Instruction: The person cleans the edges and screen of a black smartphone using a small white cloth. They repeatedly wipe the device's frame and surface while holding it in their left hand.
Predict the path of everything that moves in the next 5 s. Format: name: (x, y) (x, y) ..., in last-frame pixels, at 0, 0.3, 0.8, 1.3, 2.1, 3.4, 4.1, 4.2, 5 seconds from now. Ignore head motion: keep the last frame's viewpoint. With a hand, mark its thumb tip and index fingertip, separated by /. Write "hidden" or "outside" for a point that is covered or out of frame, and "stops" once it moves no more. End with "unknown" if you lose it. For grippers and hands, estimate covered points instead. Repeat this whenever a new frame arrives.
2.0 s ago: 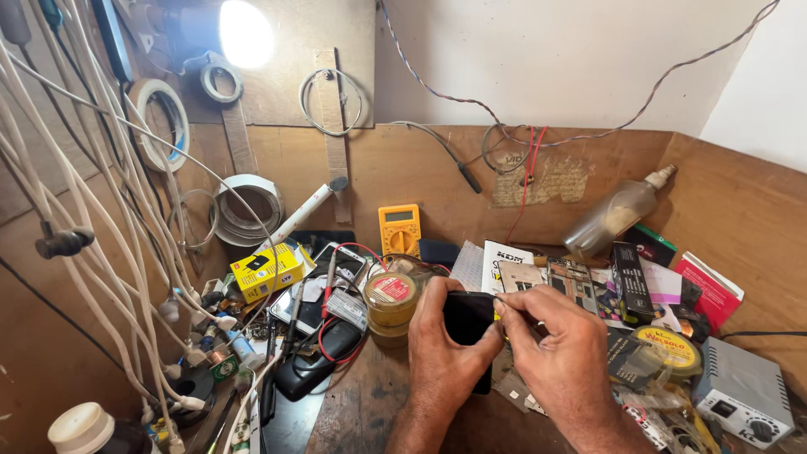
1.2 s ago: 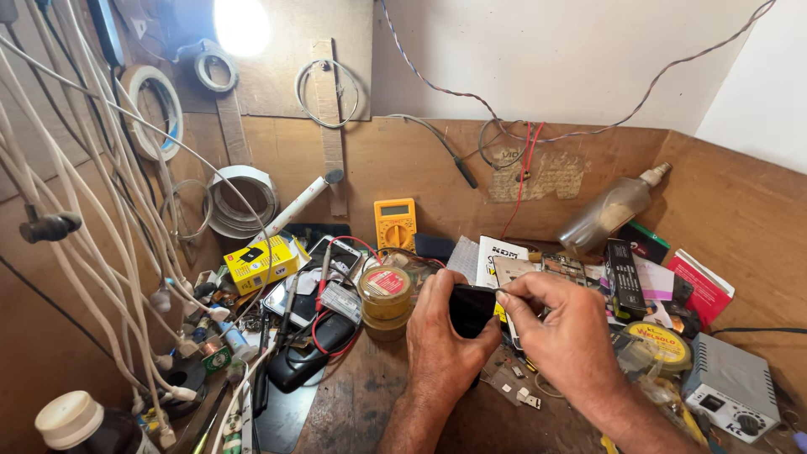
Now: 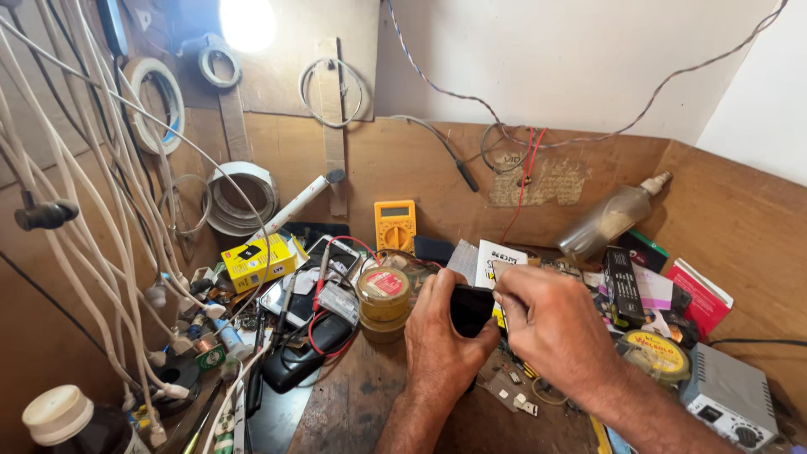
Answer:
black smartphone: (470, 315) (470, 313) (473, 308) (472, 310) (467, 311) (470, 345) (472, 345) (468, 332) (468, 330)
small white cloth on a thin yellow-ended tool: (498, 300) (497, 299) (496, 292) (497, 295) hidden (545, 397) (549, 403) (556, 387) (504, 317)
left hand: (490, 316)/(462, 286) (492, 317)/(462, 288) (495, 312)/(463, 282) (494, 315)/(463, 284) (491, 317)/(458, 287) (455, 296)/(443, 276) (487, 310)/(450, 290) (497, 325)/(459, 299) (498, 329)/(465, 304)
right hand: (501, 298)/(502, 289) (496, 293)/(502, 289) (500, 288)/(502, 283) (501, 291)/(503, 283) (498, 299)/(496, 291) (527, 363)/(525, 369) (536, 368)/(530, 372) (545, 360)/(538, 355) (513, 326)/(509, 313)

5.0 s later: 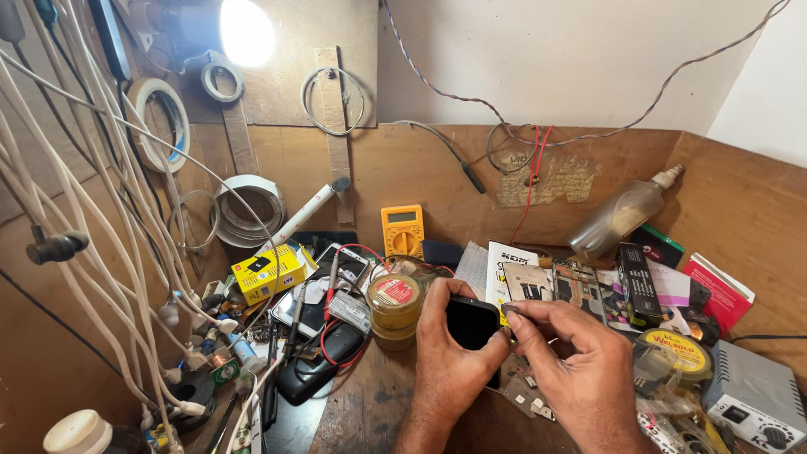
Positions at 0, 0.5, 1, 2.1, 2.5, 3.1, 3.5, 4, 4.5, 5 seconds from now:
black smartphone: (473, 328) (476, 328) (482, 326) (499, 333) (496, 331) (497, 326) (494, 320) (493, 316) (493, 318) (487, 315)
small white cloth on a thin yellow-ended tool: (509, 314) (508, 314) (515, 311) (530, 317) (527, 316) hidden hidden hidden hidden hidden
left hand: (504, 326)/(469, 302) (509, 326)/(470, 300) (512, 326)/(477, 302) (518, 333)/(491, 308) (518, 332)/(490, 307) (515, 327)/(489, 301) (516, 325)/(486, 298) stops
right hand: (518, 322)/(514, 309) (515, 323)/(515, 309) (521, 329)/(523, 317) (535, 327)/(538, 321) (535, 342)/(530, 315) (527, 313)/(535, 310) (539, 344)/(529, 322) (526, 304)/(513, 289) (528, 323)/(521, 307) (530, 329)/(515, 309)

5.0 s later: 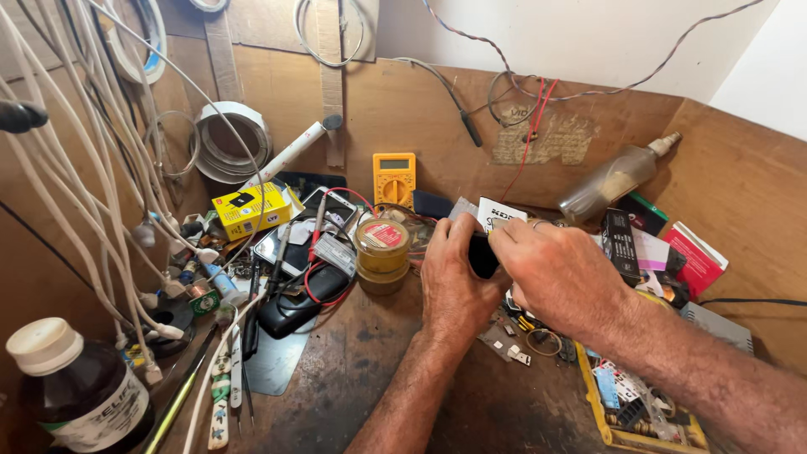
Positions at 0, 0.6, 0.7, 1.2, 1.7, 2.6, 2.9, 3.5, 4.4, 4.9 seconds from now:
black smartphone: (482, 257) (486, 262) (485, 264) (484, 288) (477, 297) (478, 296) (474, 296) (466, 269) (482, 283) (482, 277)
small white cloth on a thin yellow-ended tool: hidden (516, 236) (527, 234) (553, 332) (536, 317) (502, 251) (500, 249) (483, 240) (506, 241) (506, 239)
left hand: (504, 266)/(478, 238) (507, 267)/(480, 235) (506, 268)/(479, 235) (503, 264)/(471, 236) (484, 263)/(460, 239) (491, 260)/(466, 245) (490, 257)/(465, 248) (487, 252)/(458, 244) (502, 254)/(474, 235) (504, 256)/(478, 234)
right hand: (523, 272)/(511, 252) (516, 237)/(522, 239) (527, 231)/(531, 238) (544, 296)/(541, 303) (532, 294)/(526, 282) (493, 250)/(497, 232) (488, 249)/(493, 234) (485, 247)/(484, 243) (500, 240)/(507, 228) (499, 241)/(511, 232)

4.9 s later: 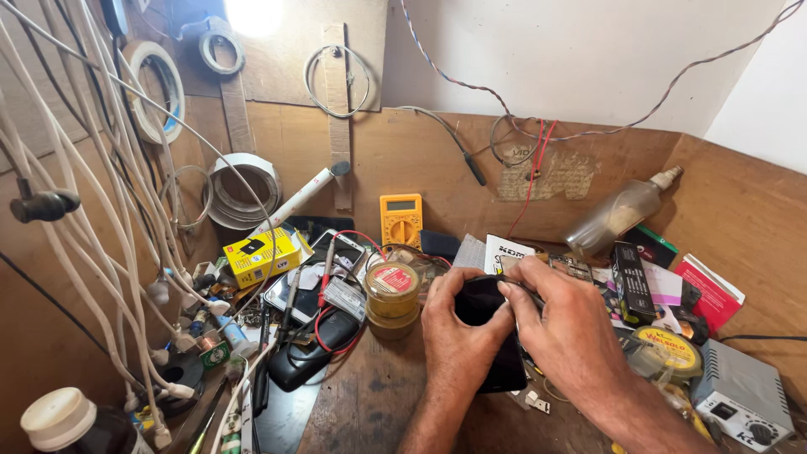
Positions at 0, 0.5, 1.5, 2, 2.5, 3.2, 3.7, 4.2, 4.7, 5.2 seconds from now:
black smartphone: (489, 325) (495, 331) (498, 327) (499, 331) (499, 336) (498, 332) (499, 334) (505, 327) (509, 335) (510, 340)
small white cloth on a thin yellow-ended tool: (512, 286) (525, 296) (521, 298) (526, 304) (520, 303) (521, 300) (525, 309) (536, 303) (556, 315) (566, 342)
left hand: (511, 304)/(483, 281) (516, 309)/(489, 285) (523, 313)/(497, 292) (526, 319)/(499, 294) (519, 319)/(493, 292) (521, 321)/(494, 292) (527, 322)/(496, 292) (527, 319)/(499, 288) (530, 323)/(506, 293) (523, 304)/(493, 288)
right hand: (504, 289)/(516, 279) (521, 300)/(527, 287) (525, 306)/(534, 299) (528, 307)/(538, 302) (515, 305)/(523, 295) (515, 303)/(528, 299) (527, 305)/(531, 298) (535, 301)/(539, 297) (567, 314)/(570, 309) (531, 359)/(532, 342)

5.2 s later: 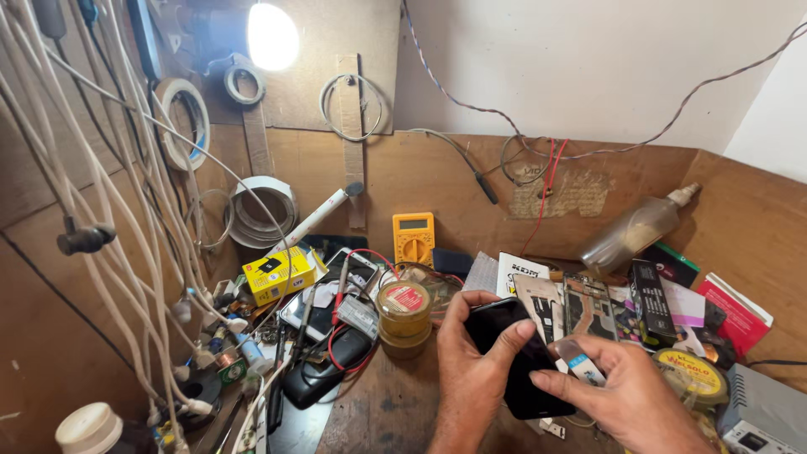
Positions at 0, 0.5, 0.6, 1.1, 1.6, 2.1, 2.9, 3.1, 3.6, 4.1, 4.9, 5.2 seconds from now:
black smartphone: (521, 359) (510, 384) (499, 391) (458, 327) (457, 328) (459, 328) (459, 330) (454, 330) (461, 335) (458, 331) (481, 363) (473, 347)
small white cloth on a thin yellow-ended tool: (579, 362) (559, 378) (555, 381) (535, 397) (494, 375) (493, 373) (484, 379) (481, 382) (488, 384) (486, 378) (508, 396) (527, 391)
left hand: (532, 323)/(502, 307) (497, 319)/(527, 354) (499, 319)/(526, 364) (442, 300)/(472, 317) (435, 296)/(471, 316) (435, 298)/(473, 315) (434, 303)/(472, 319) (432, 305)/(470, 319) (438, 308)/(473, 331) (438, 301)/(473, 325) (458, 296)/(473, 329) (452, 294)/(478, 328)
right hand: (543, 380)/(544, 361) (552, 364)/(530, 342) (538, 359)/(509, 336) (531, 380)/(513, 373) (490, 375)/(494, 371) (490, 371)/(495, 365) (483, 378)/(482, 373) (479, 375)/(477, 386) (486, 387)/(488, 382) (484, 378)/(485, 385) (507, 404)/(509, 400) (528, 405)/(528, 391)

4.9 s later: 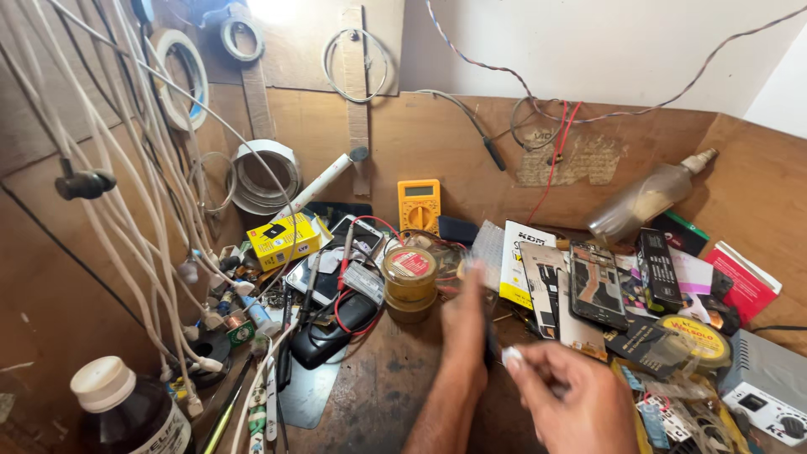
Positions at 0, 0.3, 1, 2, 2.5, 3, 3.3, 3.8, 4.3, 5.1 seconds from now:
black smartphone: (488, 328) (480, 313) (470, 314) (470, 314) (466, 317) (457, 315) (457, 315) (459, 315) (467, 314) (478, 317)
small white cloth on a thin yellow-ended tool: (514, 359) (534, 355) (483, 311) (487, 326) (482, 326) (469, 317) (463, 314) (465, 323) (469, 315) (485, 317)
left hand: (467, 262)/(481, 295) (460, 260)/(486, 294) (458, 258)/(488, 276) (455, 263)/(478, 269) (452, 263)/(477, 267) (447, 263)/(473, 266) (447, 263)/(474, 267) (448, 265)/(475, 275) (449, 264)/(472, 266) (459, 264)/(483, 277)
right hand: (513, 367)/(515, 364) (534, 367)/(535, 355) (485, 321)/(486, 302) (477, 327)/(479, 307) (468, 331)/(469, 310) (463, 327)/(461, 309) (458, 324)/(456, 312) (462, 321)/(459, 320) (469, 330)/(468, 310) (486, 325)/(485, 319)

